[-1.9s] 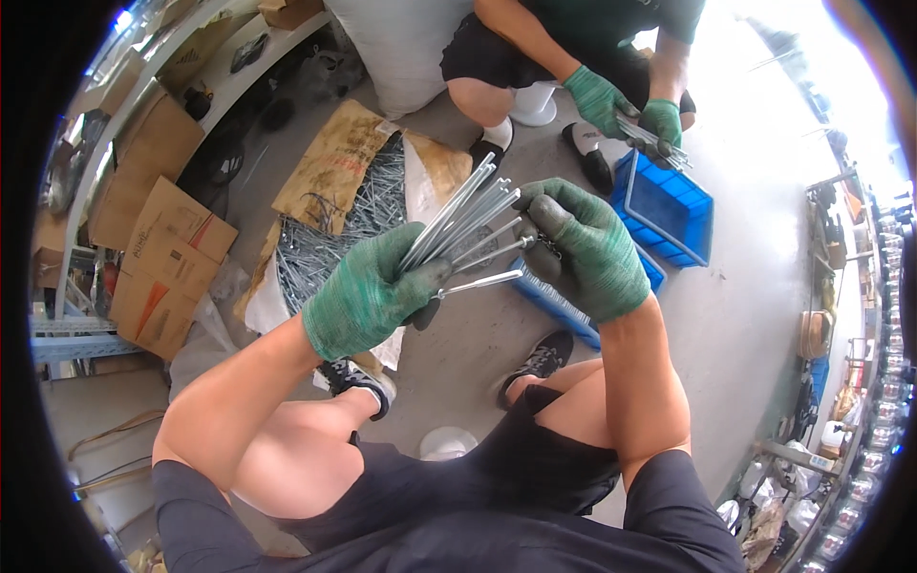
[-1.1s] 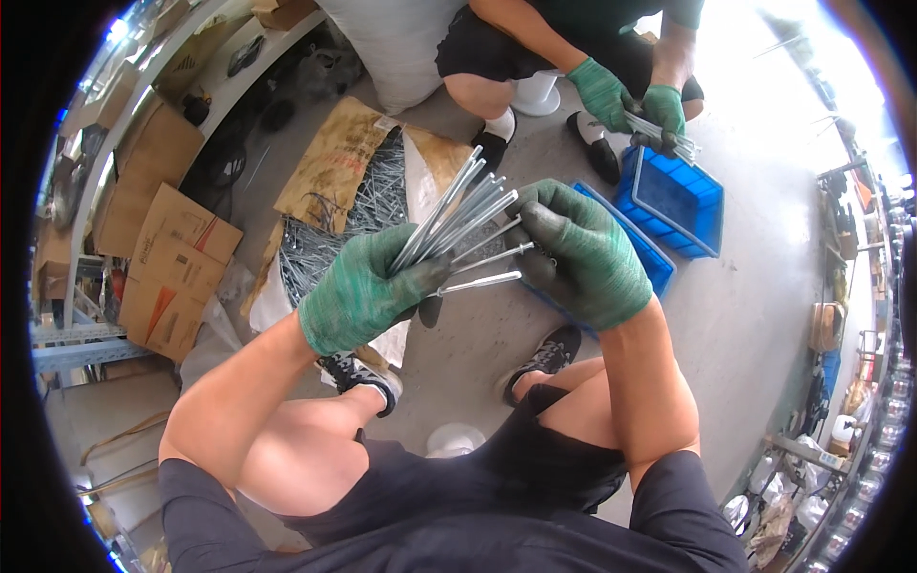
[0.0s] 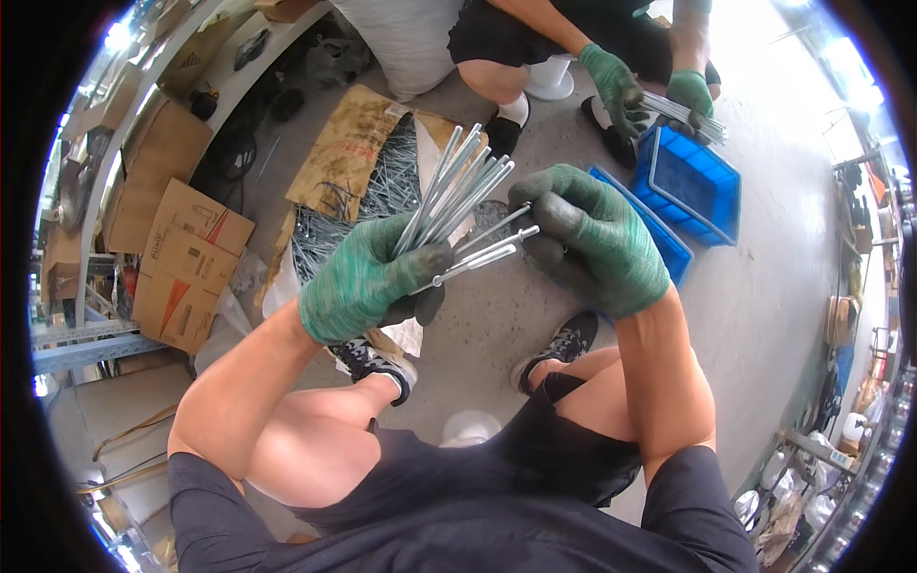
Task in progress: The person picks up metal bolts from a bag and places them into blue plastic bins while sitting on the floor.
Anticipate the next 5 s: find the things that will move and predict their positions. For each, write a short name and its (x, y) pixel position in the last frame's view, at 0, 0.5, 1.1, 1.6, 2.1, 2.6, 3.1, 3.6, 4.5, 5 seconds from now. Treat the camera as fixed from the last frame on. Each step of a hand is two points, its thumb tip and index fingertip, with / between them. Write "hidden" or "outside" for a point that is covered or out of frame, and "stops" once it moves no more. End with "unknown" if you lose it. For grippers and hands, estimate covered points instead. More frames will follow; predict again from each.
bundle of long silver bolts: (447, 212) (438, 203) (395, 183) (404, 199) (457, 223) (455, 215) (452, 217) (452, 217) (457, 218) (456, 235)
handful of small metal nuts: hidden hidden (558, 187) (546, 196) (553, 243) hidden hidden hidden hidden hidden
left hand: (450, 252)/(442, 270) (442, 239)/(439, 260) (395, 216)/(403, 228) (406, 240)/(405, 256) (454, 262)/(448, 268) (455, 253)/(445, 264) (452, 254)/(443, 266) (455, 255)/(444, 273) (452, 253)/(454, 243) (462, 268)/(455, 250)
right hand: (544, 204)/(516, 197) (542, 199)/(510, 184) (553, 163)/(535, 155) (555, 176)/(525, 164) (543, 202)/(525, 199) (545, 196)/(526, 192) (532, 200)/(516, 195) (549, 181)/(528, 174) (554, 184)/(532, 180) (547, 196)/(531, 197)

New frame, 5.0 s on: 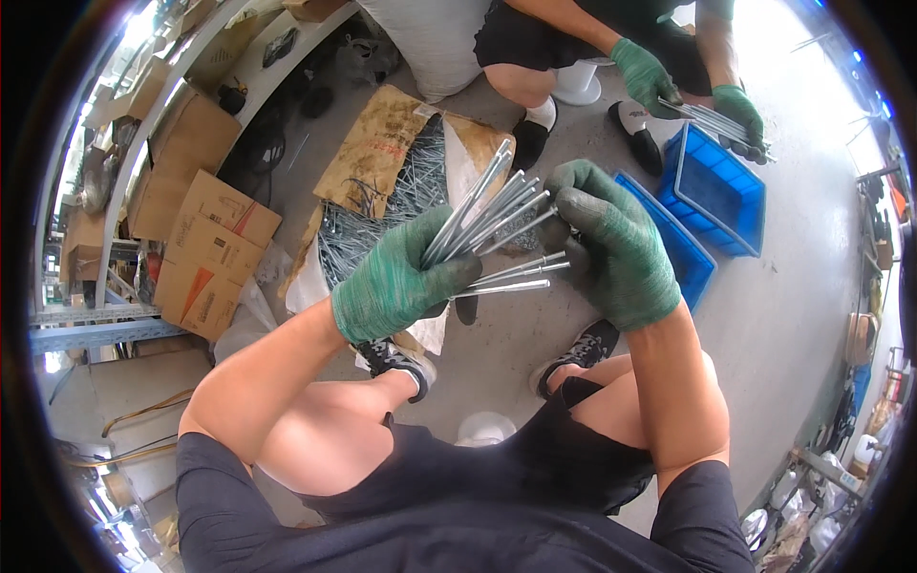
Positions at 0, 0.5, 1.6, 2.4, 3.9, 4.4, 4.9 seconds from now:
left hand: (484, 262)/(479, 244) (469, 252)/(471, 242) (465, 250)/(460, 251) (465, 263)/(464, 268) (464, 263)/(468, 254) (464, 261)/(463, 235) (469, 273)/(470, 249)
right hand: (570, 192)/(555, 194) (576, 208)/(554, 195) (574, 192)/(554, 192) (550, 229)/(562, 228) (574, 191)/(550, 192) (562, 204)/(544, 199) (552, 223)/(537, 219)

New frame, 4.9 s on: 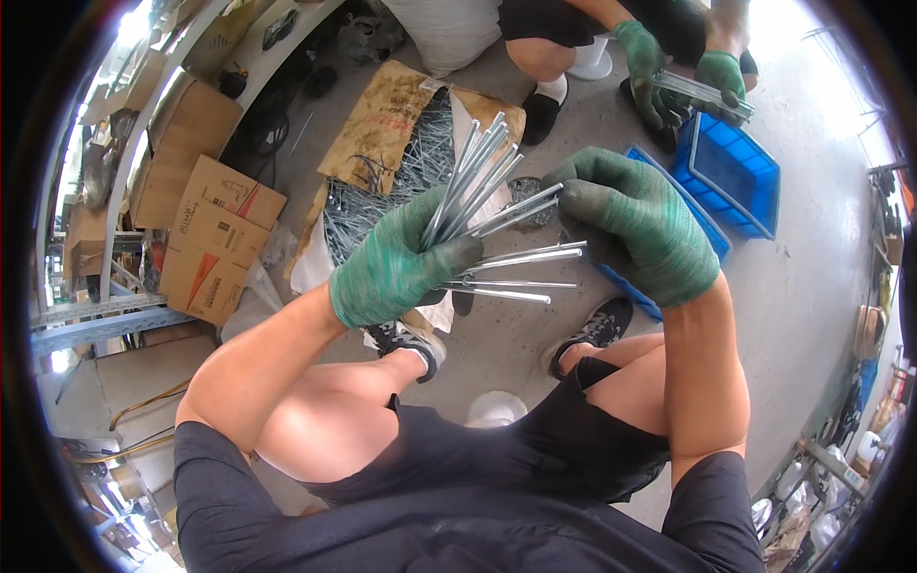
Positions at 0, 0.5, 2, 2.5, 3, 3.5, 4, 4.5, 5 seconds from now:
bundle of long silver bolts: (477, 218) (480, 222) (489, 243) (482, 235) (491, 250) (498, 230) (468, 244) (505, 275) (492, 273)
left hand: (478, 250)/(479, 224) (471, 242)/(465, 253) (480, 264)/(478, 261) (479, 262)/(488, 249) (486, 275)/(478, 284) (490, 256)/(491, 280) (470, 231)/(476, 266) (495, 276)/(510, 262) (478, 262)/(494, 260)
right hand: (568, 193)/(551, 190) (596, 186)/(567, 178) (582, 211)/(556, 208) (588, 171)/(560, 170) (574, 206)/(541, 186) (553, 244)/(512, 192) (544, 244)/(528, 237) (476, 242)/(464, 247) (478, 230)/(457, 232)

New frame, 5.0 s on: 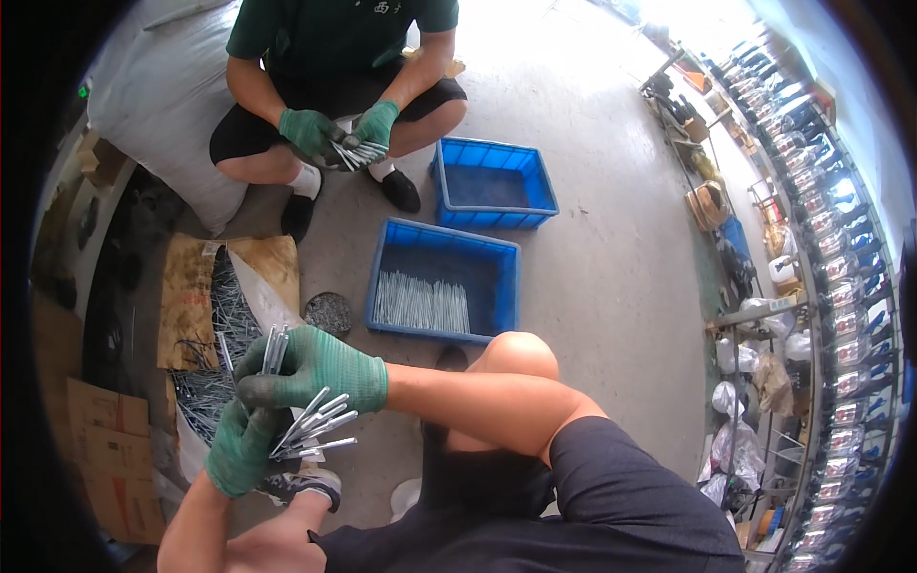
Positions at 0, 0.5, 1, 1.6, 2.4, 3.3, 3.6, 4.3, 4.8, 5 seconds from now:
bundle of long silver bolts: (289, 404) (293, 401) (284, 393) (265, 391) (267, 393) (285, 386) (280, 385) (283, 394) stops
left hand: (270, 403)/(290, 392) (285, 410)/(298, 397) (266, 395)/(289, 399) (251, 396)/(272, 414) (256, 398)/(271, 412) (274, 398)/(285, 408) (269, 392)/(286, 410) stops
right hand: (249, 384)/(247, 388) (256, 380)/(263, 387) (253, 361)/(259, 371) (294, 317)/(278, 316) (288, 314)/(277, 317) (289, 328)/(283, 327) (308, 312)/(287, 313) (290, 313)/(285, 318) (297, 343)/(285, 337) (302, 330)/(283, 335)

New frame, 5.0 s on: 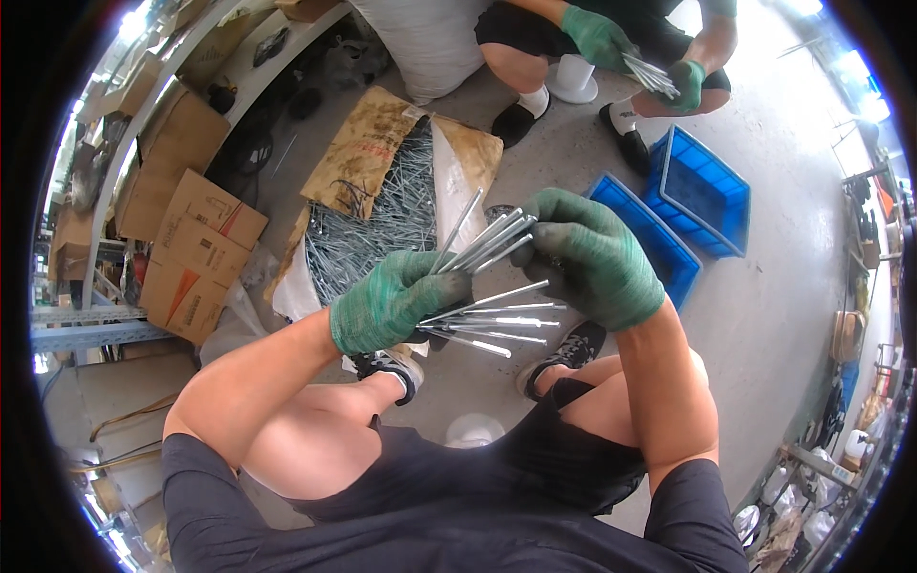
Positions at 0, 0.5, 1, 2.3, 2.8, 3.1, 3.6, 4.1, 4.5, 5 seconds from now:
bundle of long silver bolts: (473, 282) (473, 281) (476, 281) (481, 289) stops
handful of small metal nuts: hidden hidden hidden hidden (568, 231) (578, 249) (575, 217) (574, 251) (570, 256) hidden
left hand: (465, 278)/(459, 306) (464, 278)/(459, 306) (458, 274)/(457, 305) (468, 281)/(467, 304) (470, 277)/(465, 308) (474, 281)/(469, 311) (479, 284)/(467, 320) (475, 286)/(464, 313) (480, 289)/(465, 314) (477, 277)/(462, 319)
right hand: (546, 232)/(516, 225) (547, 209)/(524, 225) (558, 202)/(535, 207) (554, 231)/(524, 208) (566, 207)/(550, 207) (562, 210)/(541, 217) (590, 210)/(562, 199) (551, 215)/(534, 209) (541, 214)/(524, 208) (543, 219)/(517, 219)

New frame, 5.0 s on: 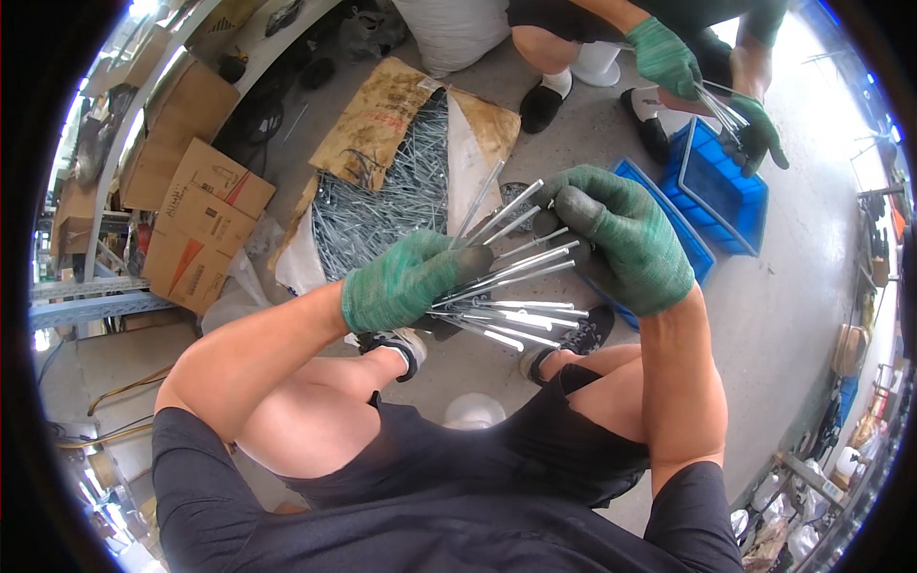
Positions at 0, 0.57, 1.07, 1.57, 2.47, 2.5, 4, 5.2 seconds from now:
bundle of long silver bolts: (496, 272) (497, 282) (497, 290) (499, 301) (506, 323) (505, 324) (420, 314) (311, 233)
left hand: (489, 255)/(470, 299) (494, 267)/(471, 309) (491, 277)/(467, 316) (503, 280)/(467, 328) (497, 300)/(469, 337) (498, 301)/(471, 336) (387, 312)/(409, 331) (292, 293)/(323, 280)
right hand: (563, 197)/(535, 196) (551, 218)/(529, 219) (551, 219)/(532, 219) (576, 212)/(553, 210) (564, 215)/(543, 209) (563, 214)/(543, 209) (532, 230)/(526, 217) (284, 273)/(290, 259)

